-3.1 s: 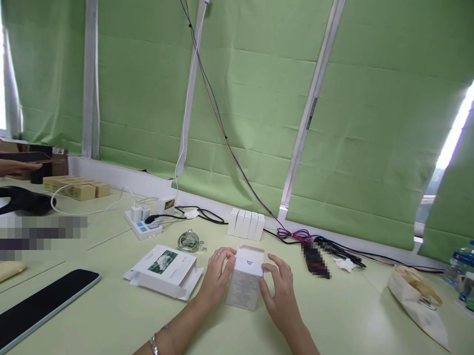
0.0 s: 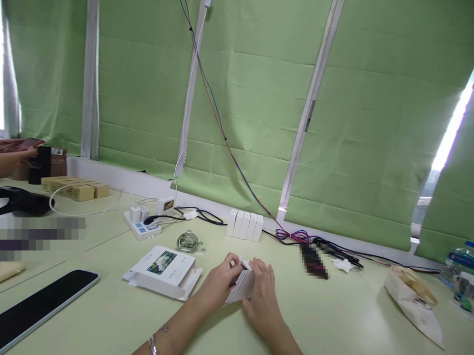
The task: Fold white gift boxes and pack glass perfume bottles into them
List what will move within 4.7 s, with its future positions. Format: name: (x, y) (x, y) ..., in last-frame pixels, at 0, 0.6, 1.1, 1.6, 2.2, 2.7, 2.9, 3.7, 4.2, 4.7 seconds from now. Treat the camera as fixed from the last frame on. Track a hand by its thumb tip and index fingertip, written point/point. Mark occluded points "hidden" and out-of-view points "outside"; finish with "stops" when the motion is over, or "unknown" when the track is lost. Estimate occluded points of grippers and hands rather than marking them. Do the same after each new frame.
white box with pink flower print: (244, 283) (250, 278) (258, 277) (282, 271) (287, 259) (278, 262) (271, 267) (263, 264) (275, 261) (295, 260)
left hand: (225, 284)/(244, 276) (235, 274)/(248, 272) (234, 280)/(244, 276) (235, 273)/(237, 269) (225, 283)/(228, 279) (219, 253)/(224, 245) (247, 287)/(251, 270) (239, 276)/(244, 288) (240, 283)/(250, 293) (225, 295)/(234, 274)
right hand: (254, 299)/(247, 266) (262, 296)/(256, 262) (272, 295)/(262, 261) (291, 285)/(290, 255) (282, 263)/(299, 249) (285, 259)/(283, 254) (275, 264)/(274, 254) (267, 267)/(263, 257) (276, 262)/(277, 258) (296, 265)/(299, 263)

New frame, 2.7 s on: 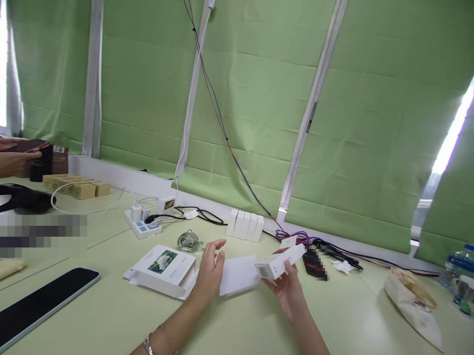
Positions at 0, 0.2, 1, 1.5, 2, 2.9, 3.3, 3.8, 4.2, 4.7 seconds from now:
white box with pink flower print: (280, 262) (273, 267) (264, 264) (276, 262) (296, 261) (282, 286) stops
white cardboard insert: (239, 275) (239, 275) (239, 275) (239, 275) (241, 276) (243, 283) (234, 304) (227, 310) stops
round pink glass perfume bottle: hidden hidden hidden hidden hidden (245, 273) (244, 272) (246, 285) (247, 294) (236, 301)
gold perfume bottle cap: hidden hidden hidden hidden hidden (232, 270) (233, 269) (239, 273) (249, 278) (228, 248)
left hand: (220, 252)/(225, 244) (248, 287)/(252, 270) (240, 276)/(245, 288) (241, 283)/(251, 294) (225, 295)/(235, 274) (232, 257)/(233, 271) (229, 282)/(235, 264) (238, 280)/(244, 280) (253, 283)/(248, 291) (231, 249)/(234, 251)
right hand: (287, 260)/(284, 254) (277, 264)/(275, 254) (268, 268)/(264, 258) (277, 263)/(278, 258) (297, 266)/(300, 264) (282, 273)/(274, 264) (253, 293)/(242, 289) (248, 304)/(247, 268) (238, 306)/(239, 292) (229, 316)/(234, 302)

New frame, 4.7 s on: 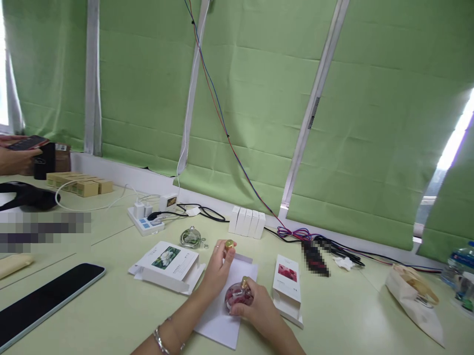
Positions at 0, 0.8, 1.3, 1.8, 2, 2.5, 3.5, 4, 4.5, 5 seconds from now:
round pink glass perfume bottle: (238, 297) (262, 281) (254, 261) (236, 251) (237, 249) (238, 253) (239, 255) (239, 255) (238, 249) (234, 240)
gold perfume bottle cap: (230, 245) (225, 260) hidden hidden hidden (225, 246) (225, 246) (225, 246) hidden hidden
left hand: (233, 246)/(236, 248) (224, 266)/(229, 259) (222, 261)/(229, 254) (225, 262)/(231, 256) (225, 258)/(230, 250) (238, 256)/(244, 248) (239, 260)/(245, 259) (243, 262)/(248, 250) (234, 258)/(235, 243) (223, 256)/(230, 240)
right hand: (232, 310)/(236, 297) (257, 288)/(257, 275) (257, 265)/(260, 261) (239, 259)/(240, 246) (240, 259)/(241, 246) (242, 246)/(239, 242) (246, 244)/(241, 251) (261, 226)/(256, 230) (249, 237)/(250, 236) (234, 256)/(235, 256)

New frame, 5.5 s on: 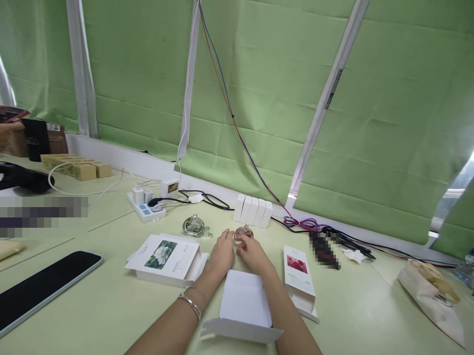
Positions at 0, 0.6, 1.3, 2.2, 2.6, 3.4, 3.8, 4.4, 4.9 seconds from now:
white cardboard insert: (244, 308) (244, 308) (244, 308) (244, 308) (244, 308) (244, 308) (245, 309) (243, 295) (240, 292)
left hand: (226, 247)/(234, 233) (226, 244)/(232, 235) (229, 246)/(238, 233) (229, 248)/(236, 231) (229, 248)/(236, 231) (233, 243)/(241, 228) (241, 238)/(247, 238) (235, 264)/(240, 266) (240, 244)/(244, 246)
right hand: (239, 250)/(235, 241) (233, 245)/(236, 242) (247, 244)/(241, 238) (243, 243)/(242, 236) (237, 245)/(237, 239) (256, 270)/(252, 260) (269, 271)/(260, 268) (256, 291)/(251, 283) (252, 283)/(249, 268)

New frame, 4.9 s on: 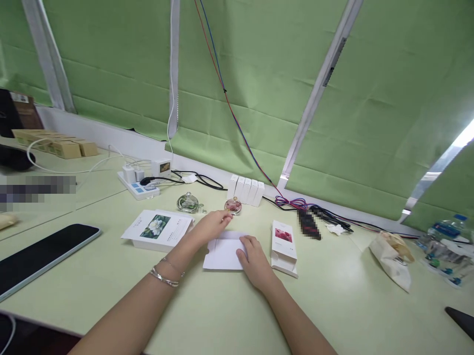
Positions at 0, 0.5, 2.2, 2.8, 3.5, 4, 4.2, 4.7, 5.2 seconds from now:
white box with pink flower print: (284, 245) (284, 245) hidden (270, 244) (276, 240) (278, 239) (277, 238) (281, 241) (281, 241)
white cardboard insert: (226, 252) (232, 250) hidden (238, 251) (237, 250) (234, 246) (234, 246) (232, 246) (230, 251)
left hand: (230, 219)/(234, 221) (244, 247)/(245, 237) unknown
right hand: (241, 251)/(238, 240) (253, 247)/(247, 242) unknown

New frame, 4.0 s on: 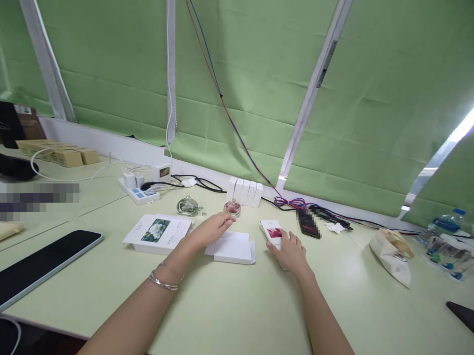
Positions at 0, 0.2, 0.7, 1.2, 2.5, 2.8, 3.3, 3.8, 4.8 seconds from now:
white box with pink flower print: (276, 239) (275, 237) (279, 240) (279, 240) (278, 238) (277, 237) (244, 238) (242, 244) (239, 249)
white cardboard insert: (233, 248) (233, 248) (231, 247) (229, 252) (237, 245) (236, 246) (233, 254) (224, 260) (224, 260)
left hand: (232, 222)/(236, 222) (224, 226)/(228, 228) (226, 230)/(221, 235) (230, 208)/(233, 224) (235, 248)/(236, 237) (239, 259)/(237, 234) (238, 254)/(237, 237) (233, 225)/(241, 219) (241, 231)/(244, 227)
right hand: (269, 242)/(282, 230) (263, 241)/(268, 228) (245, 252)/(246, 238) (250, 259)/(245, 249) (263, 240)/(265, 232) (272, 244)/(282, 232) (251, 250)/(250, 237) (246, 262)/(244, 242) (243, 262)/(244, 241)

